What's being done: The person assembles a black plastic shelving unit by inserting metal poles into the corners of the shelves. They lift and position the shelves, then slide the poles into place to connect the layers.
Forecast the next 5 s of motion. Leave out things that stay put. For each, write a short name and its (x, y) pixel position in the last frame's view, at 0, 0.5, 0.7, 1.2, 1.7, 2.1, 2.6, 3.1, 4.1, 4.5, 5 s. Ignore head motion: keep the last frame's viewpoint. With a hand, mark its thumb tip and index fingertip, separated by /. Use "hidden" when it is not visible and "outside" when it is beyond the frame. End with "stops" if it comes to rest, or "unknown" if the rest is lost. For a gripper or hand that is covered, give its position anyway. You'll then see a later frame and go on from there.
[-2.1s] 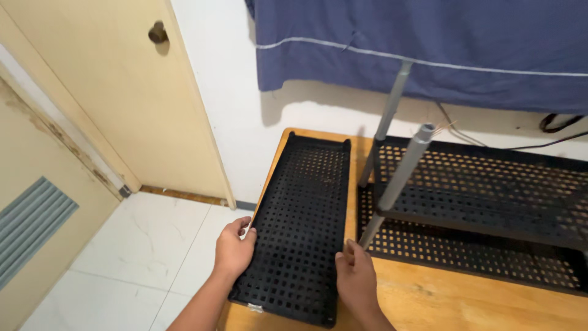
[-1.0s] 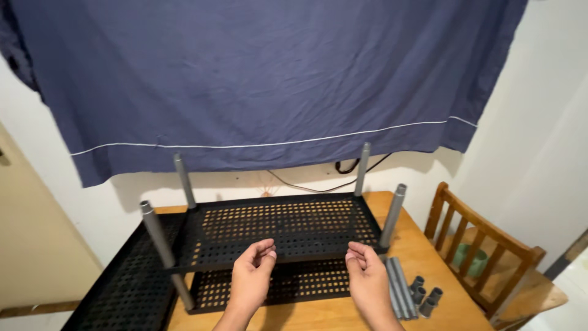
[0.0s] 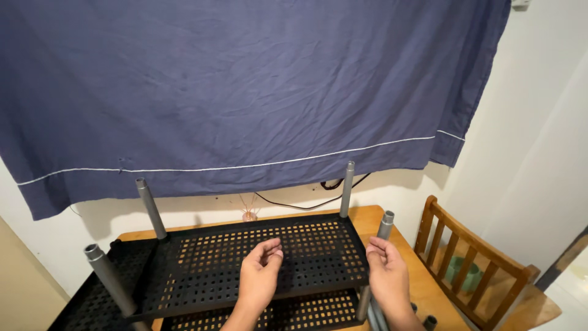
left hand: (279, 253)/(279, 242) (288, 247)/(288, 237) (291, 249)/(290, 239) (309, 270)/(299, 251) (318, 278)/(303, 260) (316, 279)/(303, 260) (315, 279)/(303, 261) (315, 281)/(302, 262) (318, 280)/(304, 267) (315, 280)/(303, 265) (315, 278)/(303, 259)
right hand: (370, 248)/(369, 240) (376, 250)/(374, 244) (379, 251)/(378, 246) (370, 245)/(382, 240) (360, 240)/(371, 247) (365, 243)/(369, 246) (360, 248)/(367, 249) (356, 246)/(370, 250) (362, 241)/(372, 248) (361, 245)/(370, 246) (357, 242)/(370, 248)

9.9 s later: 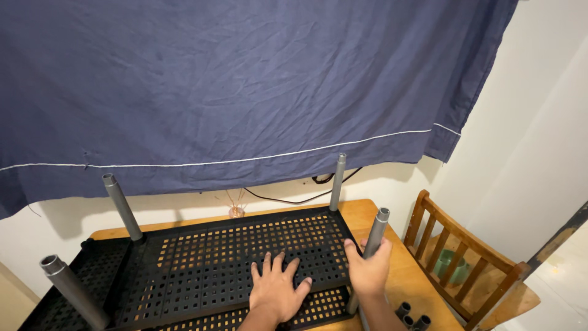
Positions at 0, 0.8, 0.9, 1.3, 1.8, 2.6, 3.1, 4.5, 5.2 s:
left hand: (308, 281)/(294, 260) (300, 302)/(296, 261) (291, 296)/(296, 259) (285, 294)/(296, 259) (285, 298)/(295, 261) (287, 299)/(297, 263) (285, 300)/(296, 264) (359, 296)/(348, 265) (354, 292)/(346, 264)
right hand: (350, 240)/(367, 240) (352, 237)/(362, 242) (353, 237)/(361, 245) (351, 240)/(365, 243) (351, 241)/(359, 246) (351, 248)/(361, 250) (352, 242)/(360, 249) (356, 233)/(365, 241) (351, 236)/(361, 241)

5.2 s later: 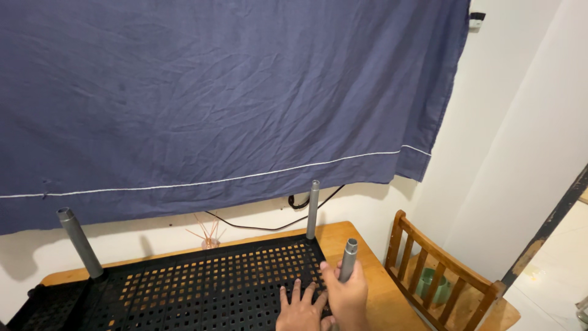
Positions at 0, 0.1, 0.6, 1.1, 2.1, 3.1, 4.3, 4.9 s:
right hand: (327, 263)/(337, 268) (329, 263)/(338, 270) (328, 268)/(339, 270) (330, 273)/(337, 274) (326, 279)/(336, 277) (326, 274)/(334, 277) (326, 277)/(332, 282) (327, 267)/(335, 276)

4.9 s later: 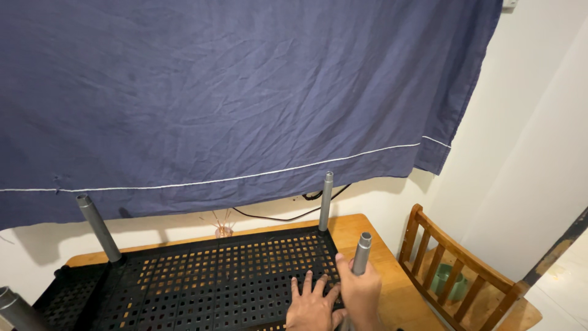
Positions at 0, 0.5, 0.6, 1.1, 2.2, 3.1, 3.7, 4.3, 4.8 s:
right hand: (340, 260)/(349, 269) (341, 267)/(349, 266) (339, 269)/(350, 270) (338, 276)/(348, 273) (337, 268)/(347, 273) (340, 267)/(347, 272) (337, 257)/(349, 263) (342, 257)/(349, 258) (340, 254)/(352, 255)

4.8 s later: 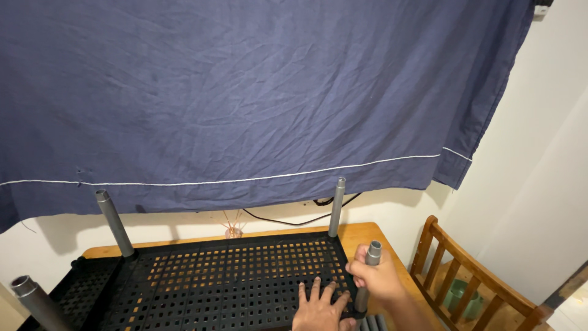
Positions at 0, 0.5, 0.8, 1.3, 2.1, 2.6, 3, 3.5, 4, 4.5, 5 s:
gray metal pole: (367, 277) (366, 277) (367, 275) (366, 275) (365, 276) (366, 273) (364, 272) (363, 275) (402, 184) (382, 263) (320, 257)
left hand: (354, 324)/(347, 294) (351, 322)/(345, 293) (354, 323)/(347, 293) (353, 323)/(345, 293) (350, 322)/(343, 291) (351, 321)/(345, 288) (351, 321)/(344, 290) (347, 323)/(346, 289) (349, 323)/(337, 289) (327, 280)/(327, 268) (260, 266)/(264, 249)
right hand: (350, 264)/(362, 265) (347, 268)/(359, 273) (349, 282)/(358, 278) (347, 272)/(354, 276) (344, 273)/(355, 280) (345, 274)/(355, 277) (345, 283)/(354, 283) (343, 275)/(354, 283) (368, 194)/(376, 203) (374, 255)/(360, 260) (383, 255)/(368, 246)

